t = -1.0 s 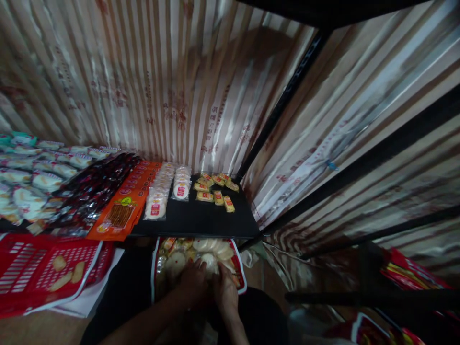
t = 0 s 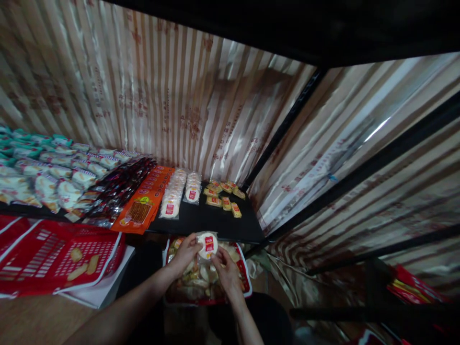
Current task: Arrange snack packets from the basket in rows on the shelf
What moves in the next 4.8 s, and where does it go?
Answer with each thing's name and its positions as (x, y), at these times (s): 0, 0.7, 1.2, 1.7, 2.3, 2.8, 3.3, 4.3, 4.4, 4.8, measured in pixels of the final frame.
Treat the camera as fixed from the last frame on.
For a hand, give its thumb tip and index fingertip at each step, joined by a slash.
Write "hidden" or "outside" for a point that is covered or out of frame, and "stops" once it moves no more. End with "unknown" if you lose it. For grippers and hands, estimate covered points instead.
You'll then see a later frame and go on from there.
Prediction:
round white rice cracker packet: (207, 244) (203, 231) (200, 211) (193, 199) stops
round white rice cracker packet: hidden hidden hidden hidden hidden (210, 265) (211, 267) (202, 246) (203, 246) (198, 244)
left hand: (203, 246)/(205, 241) (204, 243)/(202, 243) (203, 229)/(202, 228) (194, 213)/(194, 205) (197, 224)/(202, 221) (204, 273)/(205, 267) (202, 272)/(203, 275) (200, 241)/(203, 243) (197, 243)/(202, 244) (190, 239)/(192, 224)
right hand: (215, 254)/(217, 245) (210, 236)/(211, 233) (206, 207)/(206, 208) (200, 196)/(199, 196) (207, 208)/(206, 204) (220, 263)/(216, 258) (211, 271)/(205, 275) unknown

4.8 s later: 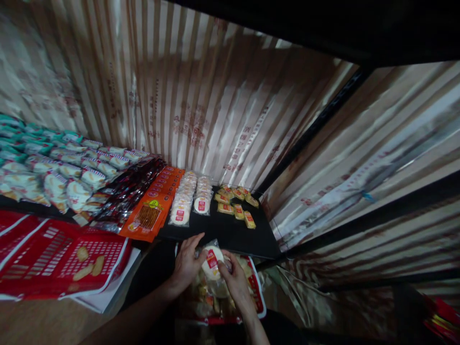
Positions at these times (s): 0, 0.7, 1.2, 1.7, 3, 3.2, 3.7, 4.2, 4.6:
round white rice cracker packet: (212, 261) (205, 236) (204, 214) (201, 211) (201, 210) (201, 210) (201, 210) (201, 210) hidden
round white rice cracker packet: hidden hidden hidden hidden (203, 269) (207, 261) (209, 257) (204, 225) (202, 218)
left hand: (203, 252)/(204, 236) (198, 235)/(194, 237) (198, 238)/(200, 226) (203, 232)/(205, 221) (197, 272)/(201, 261) (200, 261)/(205, 254) (201, 259)/(203, 252) (192, 249)/(202, 234) (193, 240)/(200, 224)
right hand: (219, 261)/(218, 253) (210, 242)/(211, 241) (210, 217)/(210, 215) (208, 212)/(209, 210) (214, 282)/(214, 272) (211, 278)/(213, 267) (213, 265)/(212, 262) (210, 229)/(209, 228) (208, 221)/(209, 220)

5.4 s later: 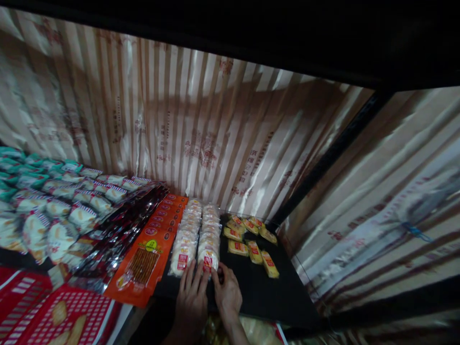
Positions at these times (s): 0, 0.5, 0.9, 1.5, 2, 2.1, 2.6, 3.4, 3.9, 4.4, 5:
left hand: (204, 287)/(209, 270) (203, 284)/(210, 268) (209, 284)/(209, 268) (209, 282)/(209, 267) (208, 282)/(209, 267) (209, 282)/(209, 266) (208, 281)/(209, 266) (203, 286)/(206, 267) outside outside outside
right hand: (215, 269)/(218, 265) (213, 259)/(216, 252) (219, 236)/(221, 233) (217, 224)/(219, 223) (214, 216)/(216, 215) (215, 216)/(217, 214) (218, 215)/(219, 211) (219, 269)/(222, 257) outside outside/(243, 341) outside/(253, 342)

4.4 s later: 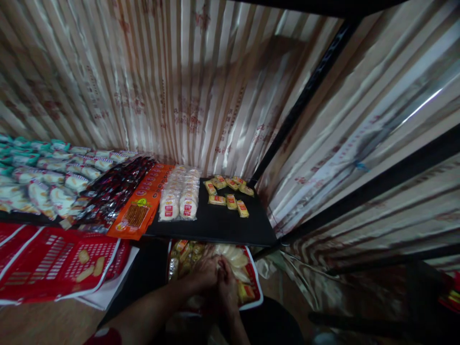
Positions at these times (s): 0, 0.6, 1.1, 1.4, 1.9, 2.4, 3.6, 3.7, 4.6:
round white rice cracker packet: (218, 267) (214, 273) (202, 255) (192, 261) (187, 237) (188, 216) stops
round white rice cracker packet: hidden hidden hidden hidden hidden hidden (211, 274) (212, 274) (186, 255)
left hand: (220, 270)/(223, 261) (205, 260)/(211, 256) (191, 242)/(196, 243) (188, 249)/(193, 254) (171, 230)/(179, 222) (179, 237)/(189, 227) (203, 305)/(202, 302) (201, 302)/(198, 303) (173, 268)/(187, 267)
right hand: (220, 267)/(220, 257) (224, 265)/(225, 256) (212, 264)/(215, 252) (201, 265)/(209, 248) (190, 239)/(193, 238) (193, 216)/(195, 216) (218, 282)/(213, 278) (215, 285)/(212, 282) (191, 257)/(197, 252)

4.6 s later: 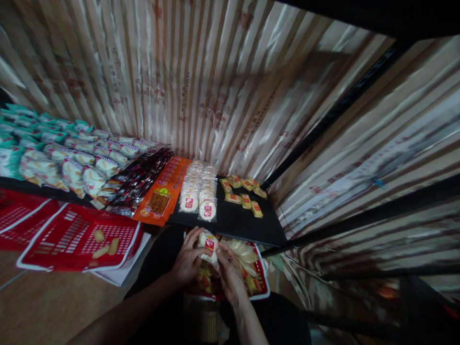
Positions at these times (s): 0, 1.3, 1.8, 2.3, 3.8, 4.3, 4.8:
round white rice cracker packet: (208, 246) (189, 210) stops
round white rice cracker packet: hidden hidden hidden hidden (227, 267) (220, 254) (206, 246)
left hand: (198, 257)/(211, 257) (186, 222)/(190, 212) (188, 216)/(192, 209) (186, 216)/(190, 208) (219, 283)/(226, 273) (216, 248)/(220, 249) (203, 242)/(204, 234)
right hand: (218, 248)/(220, 245) (195, 211)/(196, 204) (204, 212)/(208, 204) (201, 211)/(206, 203) (235, 268)/(238, 264) (226, 263)/(224, 257) (214, 264)/(211, 250)

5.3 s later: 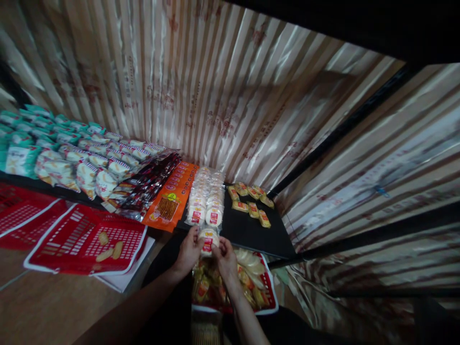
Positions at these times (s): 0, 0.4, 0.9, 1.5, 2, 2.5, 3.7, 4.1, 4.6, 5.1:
round white rice cracker packet: (208, 241) (197, 222) (197, 220) (196, 217) stops
round white rice cracker packet: hidden hidden hidden hidden hidden hidden (228, 257) (216, 260) (213, 264) (211, 268)
left hand: (202, 238)/(200, 228) (194, 231)/(194, 216) (194, 228)/(196, 216) (194, 224)/(196, 212) (198, 237)/(206, 226) (214, 265)/(220, 261) (220, 258)/(221, 253) (212, 246)/(215, 252) (207, 264)/(211, 249) (203, 267)/(210, 255)
right hand: (213, 244)/(216, 240) (203, 224)/(204, 221) (213, 223)/(215, 214) (213, 221)/(213, 212) (237, 261)/(233, 253) (240, 261)/(241, 260) (239, 271)/(235, 270) (220, 284)/(212, 275) (231, 300)/(229, 287) (228, 306)/(225, 298)

